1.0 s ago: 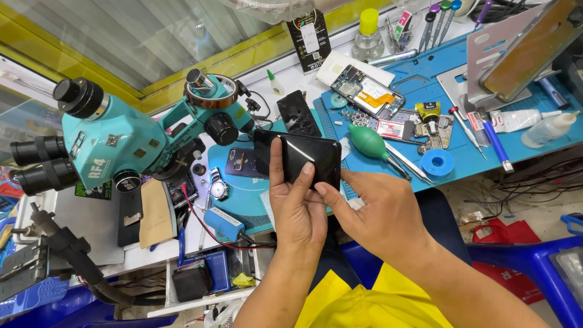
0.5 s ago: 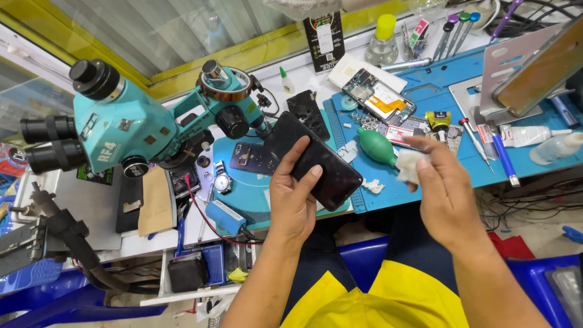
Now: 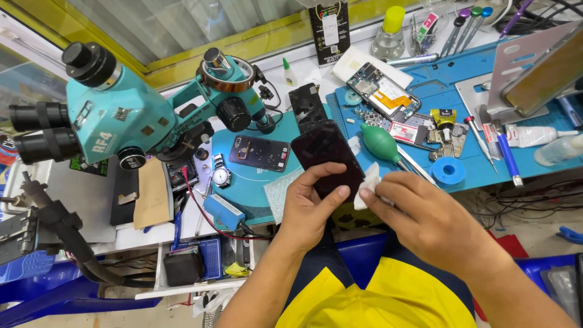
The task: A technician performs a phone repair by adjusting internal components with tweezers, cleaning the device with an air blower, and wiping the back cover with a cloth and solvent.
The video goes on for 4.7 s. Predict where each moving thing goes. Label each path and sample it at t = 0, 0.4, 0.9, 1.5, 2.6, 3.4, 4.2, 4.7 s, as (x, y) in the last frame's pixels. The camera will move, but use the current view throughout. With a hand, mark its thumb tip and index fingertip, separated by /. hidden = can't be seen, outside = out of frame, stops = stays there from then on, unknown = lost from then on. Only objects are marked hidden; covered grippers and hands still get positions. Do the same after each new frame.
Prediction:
black smartphone: (330, 169) (348, 181) (360, 196) (349, 188) (336, 176) (361, 190) (367, 177) (371, 179)
white wiping cloth: (368, 186) (372, 177) (380, 186) (372, 173) (375, 192) (383, 159) (393, 180) (368, 188)
left hand: (343, 185)/(336, 166) (354, 202)/(335, 204) (364, 212)/(345, 215) (359, 208)/(338, 213) (347, 195)/(321, 203) (352, 213)/(365, 221) (353, 210)/(364, 217) (349, 210)/(350, 214)
right hand: (378, 211)/(363, 192) (381, 210)/(368, 188) (389, 206)/(375, 190) (385, 192)/(370, 175) (384, 212)/(373, 197) (389, 174)/(381, 156) (399, 194)/(395, 182) (381, 190)/(375, 188)

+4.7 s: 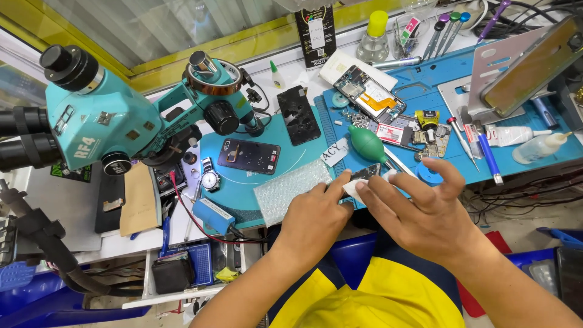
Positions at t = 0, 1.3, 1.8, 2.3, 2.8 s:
black smartphone: (359, 180) (339, 192) (317, 172) (326, 179) (322, 184)
white wiping cloth: (355, 189) (389, 191) (384, 194) (368, 186) (357, 193)
left hand: (338, 211)/(339, 215) (334, 203)/(315, 196) (310, 171)/(303, 161) (332, 186)/(319, 170) (327, 189)/(316, 171)
right hand: (368, 190)/(362, 188) (397, 187)/(394, 187) (382, 194)/(384, 189) (368, 192)/(371, 186) (359, 198)/(354, 184)

